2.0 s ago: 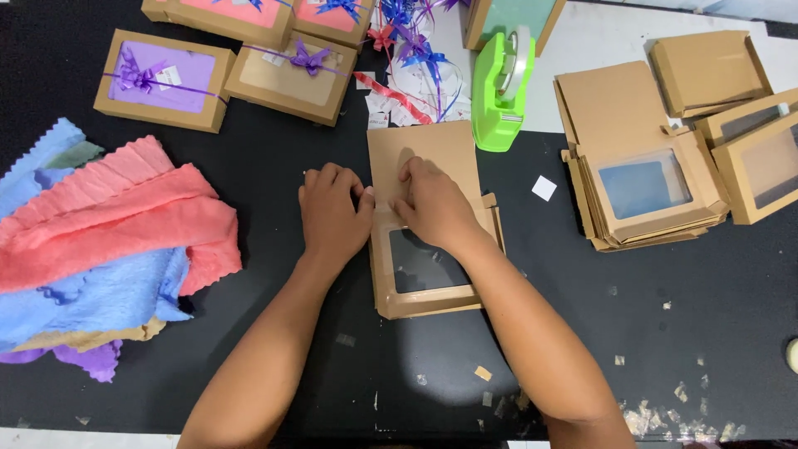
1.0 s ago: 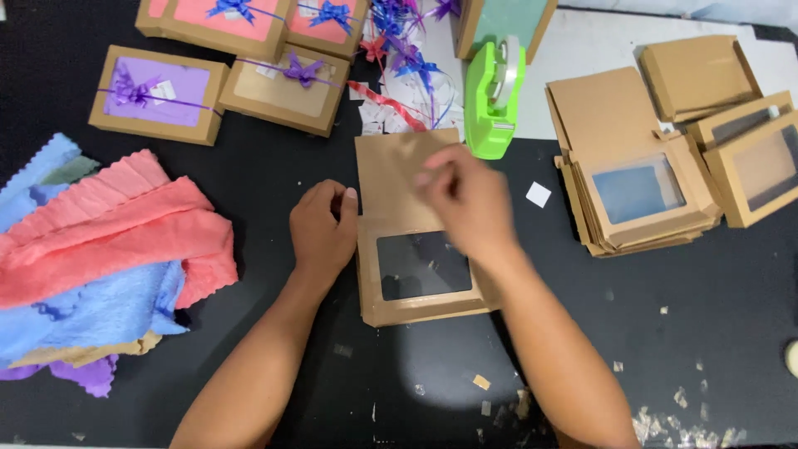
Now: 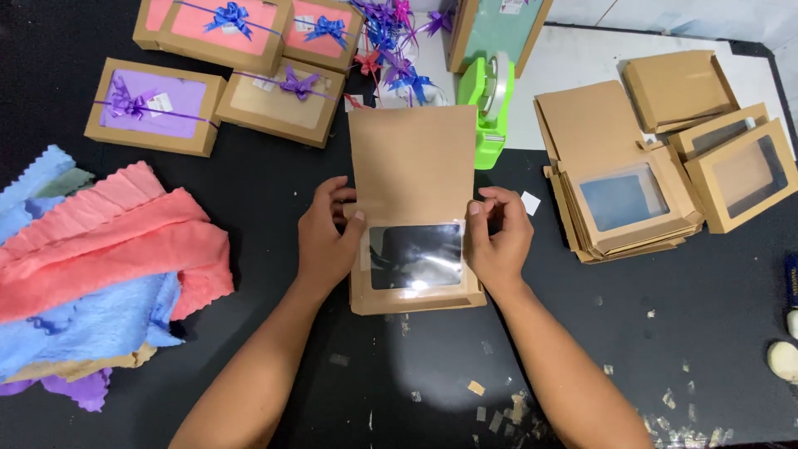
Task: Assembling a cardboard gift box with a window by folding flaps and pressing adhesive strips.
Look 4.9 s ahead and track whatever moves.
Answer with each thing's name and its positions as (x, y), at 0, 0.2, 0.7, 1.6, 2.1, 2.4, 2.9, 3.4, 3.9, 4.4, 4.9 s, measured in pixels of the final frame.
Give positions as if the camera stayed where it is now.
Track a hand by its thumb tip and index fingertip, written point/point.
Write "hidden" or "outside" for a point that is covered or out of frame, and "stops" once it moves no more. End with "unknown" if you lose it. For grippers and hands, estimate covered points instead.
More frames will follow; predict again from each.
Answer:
brown cardboard window box: (414, 215) (410, 215) (412, 216) (414, 254) (412, 253) (413, 257) (411, 259) (412, 258) (421, 227) (409, 206) (416, 211)
left hand: (356, 215)/(342, 180) (353, 214)/(349, 182) (354, 207)/(351, 183) (356, 208)/(366, 205) (358, 210)/(361, 200) (361, 211)/(362, 203) (361, 209)/(361, 203) (364, 212)/(359, 203) (345, 198)/(359, 191) (337, 199)/(328, 184) (356, 203)/(348, 199)
right hand: (477, 203)/(481, 195) (466, 204)/(479, 189) (455, 211)/(469, 185) (464, 217)/(455, 202) (474, 201)/(457, 199) (464, 212)/(457, 209) (461, 213)/(457, 210) (466, 223)/(448, 209) (473, 200)/(468, 204) (462, 215)/(466, 186) (472, 208)/(480, 201)

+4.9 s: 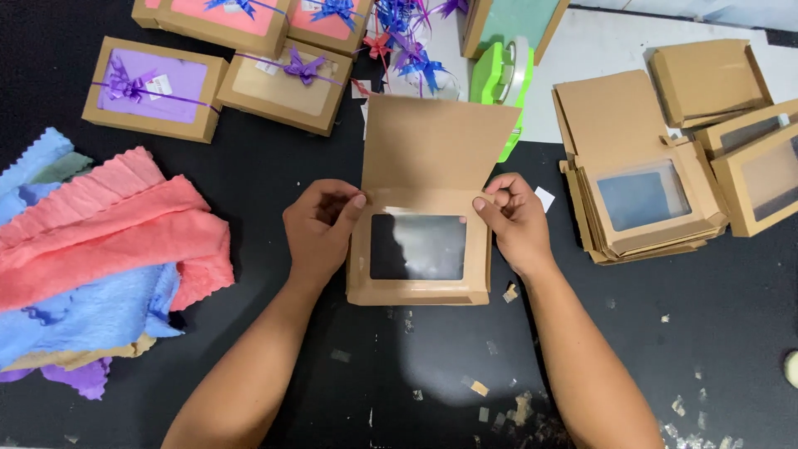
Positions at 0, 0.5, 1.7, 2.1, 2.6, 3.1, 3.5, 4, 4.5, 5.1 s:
brown cardboard window box: (424, 206) (416, 208) (424, 247) (423, 260) (425, 267) (435, 246) (427, 239) (432, 213) (431, 214) (424, 240)
left hand: (362, 197)/(354, 192) (359, 198)/(340, 185) (360, 190)/(370, 186) (377, 210)/(379, 200) (392, 222)/(391, 214) (380, 223)/(379, 175) (365, 212)/(380, 173) (388, 214)/(396, 183) (383, 195)/(391, 181) (363, 186)/(384, 183)
right hand: (483, 203)/(491, 196) (481, 208)/(482, 196) (477, 207)/(475, 196) (466, 217)/(464, 206) (461, 221)/(462, 201) (483, 199)/(476, 194) (491, 227)/(475, 189) (487, 194)/(481, 192) (472, 207)/(475, 183) (488, 207)/(477, 195)

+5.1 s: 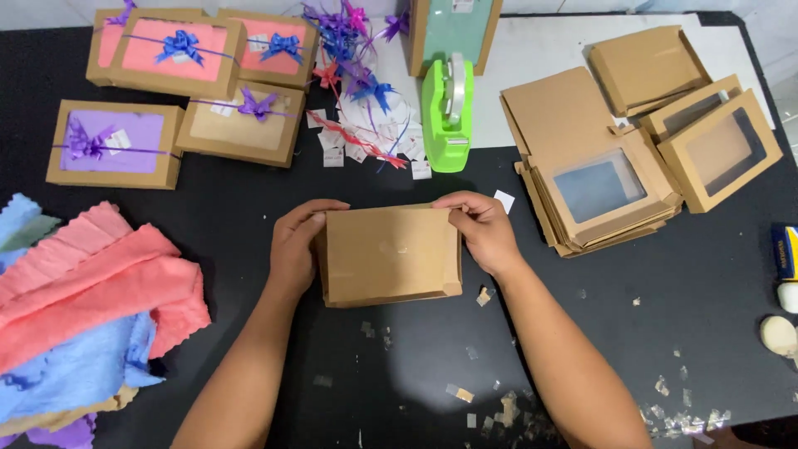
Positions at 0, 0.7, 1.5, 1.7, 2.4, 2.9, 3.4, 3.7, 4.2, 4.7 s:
brown cardboard window box: (390, 254) (393, 260) (388, 258) (386, 257) (398, 260) (385, 228) (384, 223) (389, 223) (391, 214) (388, 201)
left hand: (323, 210)/(343, 205) (345, 224)/(339, 204) (346, 220)/(342, 212) (345, 216)/(342, 207) (340, 226)/(348, 213) (334, 204)/(337, 215) (330, 211)/(314, 193) (332, 212)/(322, 203) (333, 225)/(336, 193) (318, 205)/(309, 191)
right hand: (449, 214)/(437, 205) (433, 221)/(433, 199) (448, 226)/(433, 205) (438, 225)/(428, 207) (440, 216)/(436, 197) (435, 229)/(432, 202) (433, 230)/(425, 204) (434, 230)/(427, 200) (434, 221)/(431, 193) (454, 199)/(448, 186)

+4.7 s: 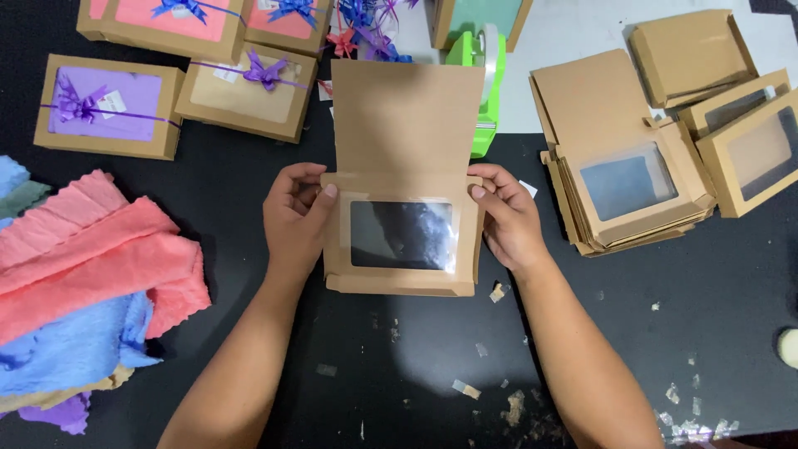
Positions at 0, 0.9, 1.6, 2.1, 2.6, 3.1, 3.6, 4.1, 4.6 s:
brown cardboard window box: (404, 187) (409, 217) (408, 213) (408, 222) (402, 216) (397, 205) (395, 203) (400, 199) (411, 202)
left hand: (329, 186)/(319, 171) (338, 195)/(334, 186) (337, 192)/(334, 186) (357, 205)/(356, 195) (349, 199)/(350, 201) (337, 187)/(345, 193) (338, 187)/(344, 192) (345, 186)/(345, 184) (343, 188)/(343, 177)
right hand: (475, 188)/(469, 174) (478, 181)/(476, 195) (480, 194)/(472, 171) (476, 193)/(474, 168) (483, 188)/(477, 161) (464, 193)/(466, 171) (465, 203)/(463, 173) (472, 193)/(464, 193) (468, 189)/(468, 197)

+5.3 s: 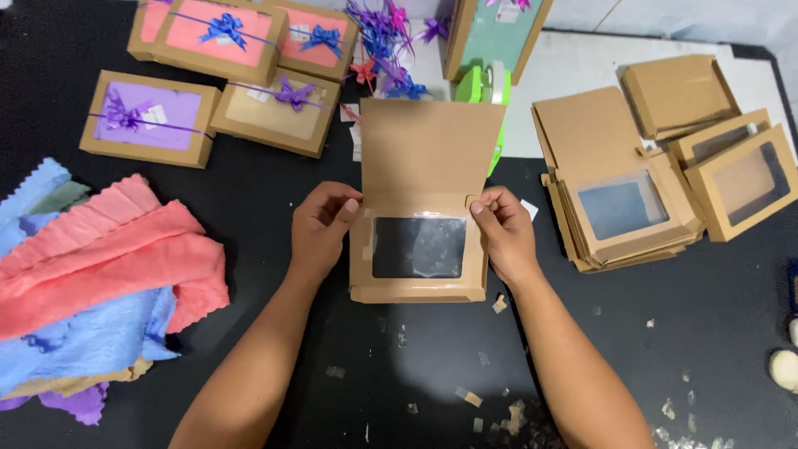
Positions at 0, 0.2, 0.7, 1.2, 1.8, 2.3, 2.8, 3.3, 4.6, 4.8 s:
brown cardboard window box: (421, 206) (420, 208) (418, 218) (419, 217) (421, 205) (423, 200) (436, 180) (454, 192) (437, 288) (440, 289)
left hand: (356, 196)/(358, 194) (364, 203)/(358, 199) (372, 208)/(350, 211) (375, 209)/(353, 212) (356, 193)/(350, 198) (355, 199)/(349, 194) (371, 210)/(361, 183) (341, 188)/(351, 184) (368, 218)/(372, 195) (373, 234)/(383, 198)
right hand: (475, 202)/(476, 207) (474, 204)/(476, 208) (458, 218)/(473, 215) (458, 216)/(473, 213) (489, 198)/(482, 203) (487, 195)/(482, 198) (501, 191)/(498, 189) (552, 196)/(528, 184) (549, 197)/(538, 188) (457, 269)/(461, 211)

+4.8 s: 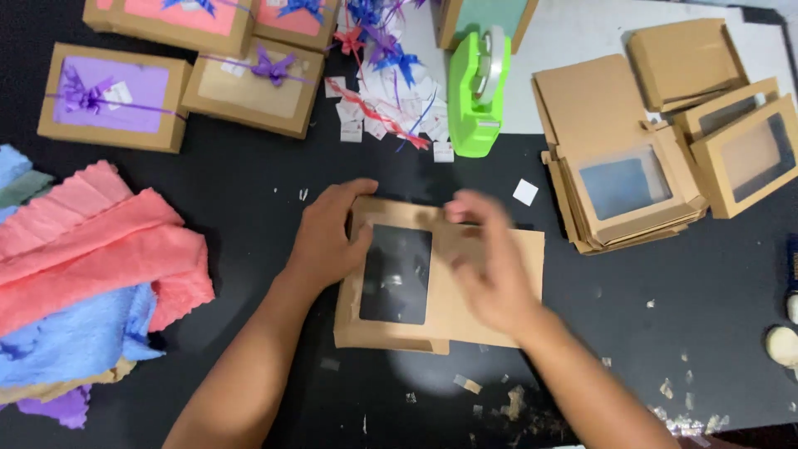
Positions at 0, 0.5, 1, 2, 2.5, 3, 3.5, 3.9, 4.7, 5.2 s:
left hand: (364, 221)/(374, 183) (356, 211)/(362, 178) (370, 217)/(382, 197) (377, 230)/(385, 209) (399, 230)/(403, 207) (404, 231)/(405, 213) (401, 234)/(408, 211) (402, 233)/(408, 215) (362, 204)/(375, 198) (361, 199)/(368, 195)
right hand: (454, 258)/(458, 196) (440, 241)/(433, 206) (445, 231)/(456, 188) (432, 237)/(428, 209) (426, 234)/(420, 209) (427, 235)/(418, 210) (437, 231)/(435, 205) (449, 222)/(452, 203) (451, 216)/(452, 212) (451, 216)/(451, 214)

